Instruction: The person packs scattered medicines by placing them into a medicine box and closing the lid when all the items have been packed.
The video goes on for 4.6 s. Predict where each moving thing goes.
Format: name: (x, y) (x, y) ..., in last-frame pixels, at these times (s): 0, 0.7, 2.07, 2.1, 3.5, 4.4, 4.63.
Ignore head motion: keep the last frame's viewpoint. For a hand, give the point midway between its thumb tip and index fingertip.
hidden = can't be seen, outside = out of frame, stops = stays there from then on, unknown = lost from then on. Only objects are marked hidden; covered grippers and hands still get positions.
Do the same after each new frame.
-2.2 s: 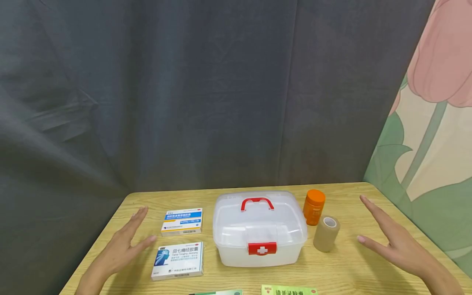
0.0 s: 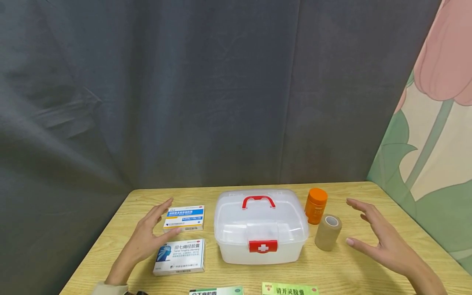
left hand: (182, 213) (187, 214) (200, 213) (201, 213) (213, 216) (220, 218) (222, 219)
right hand: (352, 220) (347, 222) (333, 223) (332, 223) (321, 223) (315, 223) (314, 223)

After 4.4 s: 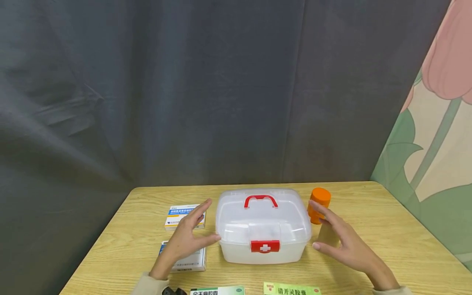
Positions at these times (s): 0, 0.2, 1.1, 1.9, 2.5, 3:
left hand: (221, 217) (223, 218) (227, 221) (230, 220) (231, 217) (230, 215)
right hand: (318, 224) (317, 224) (309, 224) (308, 222) stops

